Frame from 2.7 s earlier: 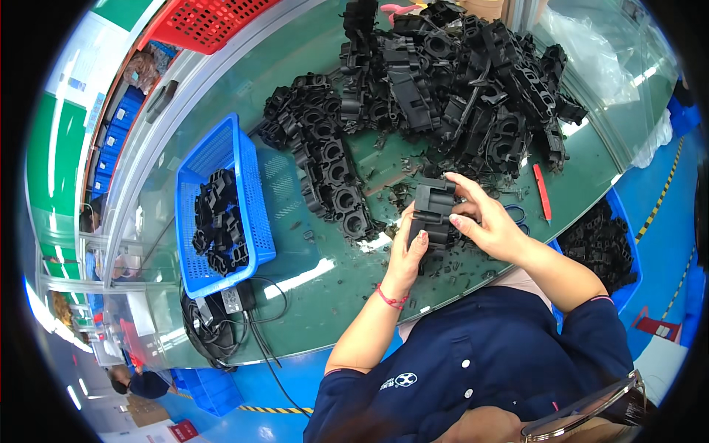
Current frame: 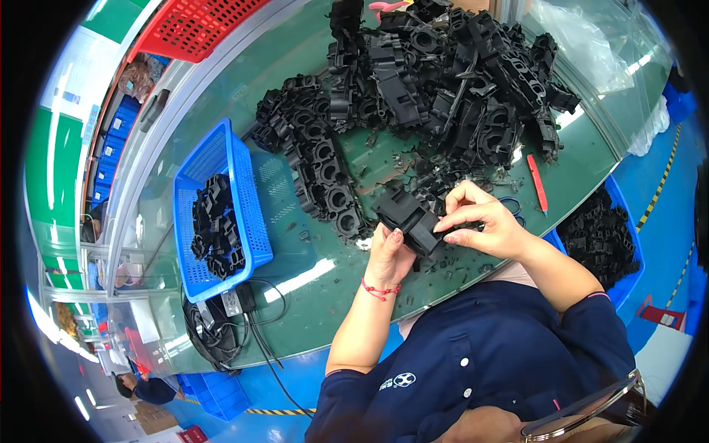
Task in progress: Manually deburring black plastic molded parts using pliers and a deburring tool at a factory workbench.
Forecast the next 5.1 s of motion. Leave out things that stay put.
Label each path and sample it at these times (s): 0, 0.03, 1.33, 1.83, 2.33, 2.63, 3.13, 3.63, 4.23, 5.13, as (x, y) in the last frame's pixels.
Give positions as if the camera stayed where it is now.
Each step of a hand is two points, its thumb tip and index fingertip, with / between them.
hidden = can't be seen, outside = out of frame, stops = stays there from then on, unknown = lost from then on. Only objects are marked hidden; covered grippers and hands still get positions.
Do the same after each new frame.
red deburring knife: (537, 184) (537, 184) (551, 181) (512, 212) (460, 181) (456, 184) (467, 179) (456, 191) (455, 195) (458, 189)
left hand: (397, 232)/(411, 202) (398, 232)/(412, 203) (402, 218)/(411, 198) (396, 226)/(392, 191) (406, 235)/(392, 192) (418, 239)/(395, 196) (392, 226)/(397, 199) (429, 239)/(402, 201) (392, 219)/(408, 200) (391, 220)/(401, 197)
right hand: (449, 241)/(442, 228) (448, 244)/(441, 230) (555, 200)/(557, 189) (486, 209)/(472, 204) (444, 211)/(445, 215) (446, 212)/(449, 213) (450, 211)/(449, 217) (453, 219)/(455, 219) (457, 229)/(466, 229) (457, 217)/(467, 218)

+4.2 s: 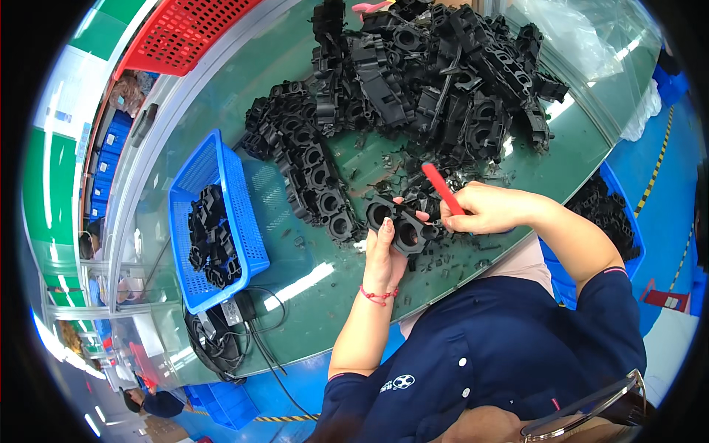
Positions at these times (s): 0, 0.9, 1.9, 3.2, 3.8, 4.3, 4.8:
black molded part with two round holes: (395, 225) (394, 225) (401, 228) (390, 225) (412, 226) (420, 227) (425, 231)
red deburring knife: (445, 192) (449, 185) (437, 205) (444, 191) (455, 175) (432, 199) (436, 199)
left hand: (384, 219)/(400, 199) (382, 221)/(392, 197) (395, 230)/(399, 197) (382, 233)/(383, 193) (410, 242)/(397, 188) (429, 242)/(421, 203) (432, 242)/(420, 201)
right hand: (449, 226)/(459, 225) (449, 214)/(460, 215) (451, 220)/(451, 218) (448, 210)/(449, 209) (450, 204)/(444, 204) (447, 218)/(451, 218) (451, 211)/(450, 210)

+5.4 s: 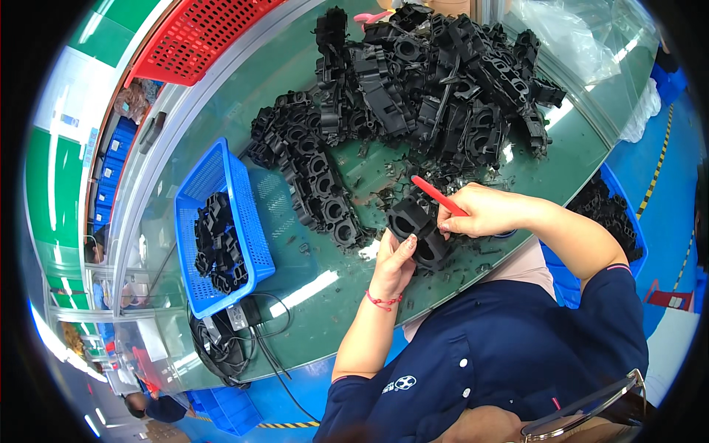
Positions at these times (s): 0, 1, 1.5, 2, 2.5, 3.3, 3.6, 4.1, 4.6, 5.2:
black molded part with two round holes: (419, 233) (435, 237) (433, 243) (430, 239) (427, 233) (416, 216) (417, 211) (405, 232) hidden hidden
red deburring knife: (441, 198) (446, 187) (449, 180) (447, 185) (451, 173) (450, 199) (454, 187) (454, 194) (480, 197) (451, 204)
left hand: (414, 238)/(416, 212) (450, 255)/(427, 205) (444, 253)/(429, 210) (438, 251)/(425, 207) (431, 249)/(422, 200) (439, 234)/(387, 193) (438, 244)/(384, 185) (409, 260)/(365, 184) (220, 238)/(232, 216) (301, 197)/(300, 198)
right hand: (445, 227)/(452, 232) (451, 210)/(450, 209) (451, 198)/(456, 196) (450, 214)/(449, 215) (444, 197)/(454, 198) (443, 223)/(439, 209) (445, 214)/(442, 206) (439, 234)/(430, 212) (473, 211)/(454, 211) (423, 227)/(408, 214)

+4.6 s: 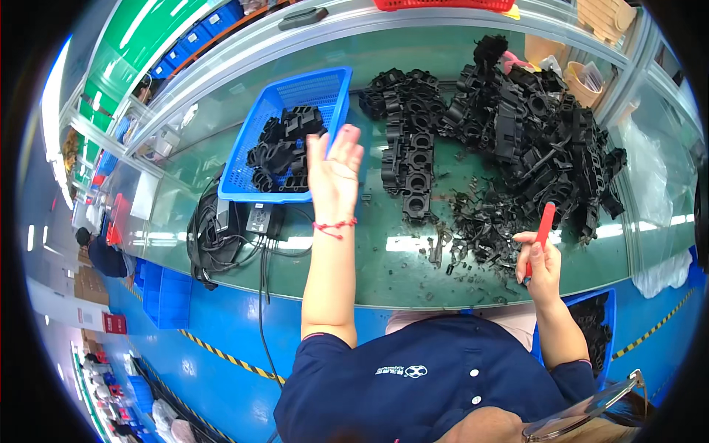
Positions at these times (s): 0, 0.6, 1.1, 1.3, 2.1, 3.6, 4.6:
red deburring knife: (541, 238) (517, 232) (445, 201) (441, 194) (457, 213) (566, 236) (508, 259)
black molded part with two round holes: hidden (394, 177) (417, 198) (420, 198) (421, 210) (488, 235) (474, 254)
strip of joined black molded parts: (392, 147) (395, 144) (396, 152) (401, 155) (396, 147) (398, 169) (398, 169)
left hand: (318, 138)/(332, 129) (391, 157)/(385, 157) (407, 194)/(414, 182) (394, 172)/(418, 174) (406, 142)/(405, 147) (492, 238)/(507, 239) (462, 241)/(483, 244)
right hand: (532, 244)/(516, 238) (489, 236)/(481, 220) (432, 202)/(428, 202) (417, 199)/(417, 199) (436, 221)/(421, 226) (567, 221)/(539, 237) (490, 252)/(488, 243)

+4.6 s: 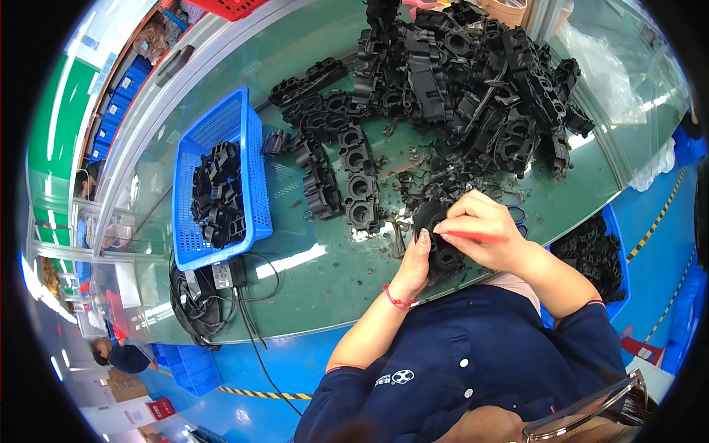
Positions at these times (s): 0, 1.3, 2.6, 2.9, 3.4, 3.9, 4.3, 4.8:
red deburring knife: (474, 236) (481, 219) (517, 192) (522, 192) (516, 195) (498, 216) (497, 210) (481, 256)
black molded part with two round holes: (438, 235) (427, 217) (434, 220) (450, 213) (450, 209) (413, 219) (422, 223) (420, 222)
left hand: (417, 229)/(446, 218) (400, 209)/(431, 199) (409, 214)/(443, 203) (460, 242)/(425, 186) (445, 229)/(429, 196) (439, 226)/(414, 198) (427, 223)/(418, 207) (427, 222)/(426, 201)
right hand: (450, 235)/(445, 226) (452, 241)/(443, 238) (487, 192)/(476, 177) (494, 203)/(479, 200) (487, 205)/(472, 202) (469, 222)/(457, 219) (465, 221)/(455, 217) (456, 239)/(451, 233)

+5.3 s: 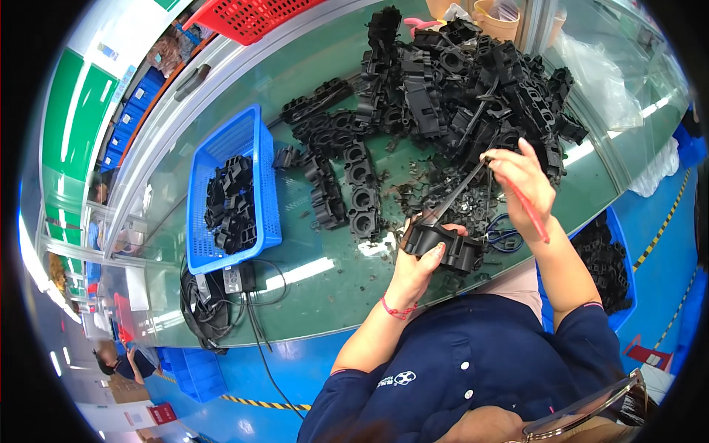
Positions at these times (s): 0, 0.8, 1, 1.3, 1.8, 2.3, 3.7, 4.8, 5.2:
red deburring knife: (525, 204) (593, 165) (531, 185) (486, 213) (493, 199) (498, 221) (480, 205) (525, 183) (488, 218)
black molded part with two round holes: (443, 245) (392, 234) (398, 227) (414, 224) (424, 228) (436, 236) (419, 227) (415, 226) (413, 226)
left hand: (444, 246)/(439, 212) (359, 240)/(380, 200) (366, 226)/(388, 194) (375, 213)/(403, 199) (388, 213)/(413, 206) (448, 259)/(427, 207) (427, 236)/(407, 217) (390, 235)/(397, 205) (373, 217)/(402, 210)
right hand: (495, 171)/(494, 162) (560, 150)/(546, 138) (494, 192)/(486, 185) (462, 238)/(450, 239) (467, 214)/(455, 216) (463, 214)/(454, 206) (448, 220)/(439, 214) (482, 184)/(477, 175) (456, 240)/(444, 234)

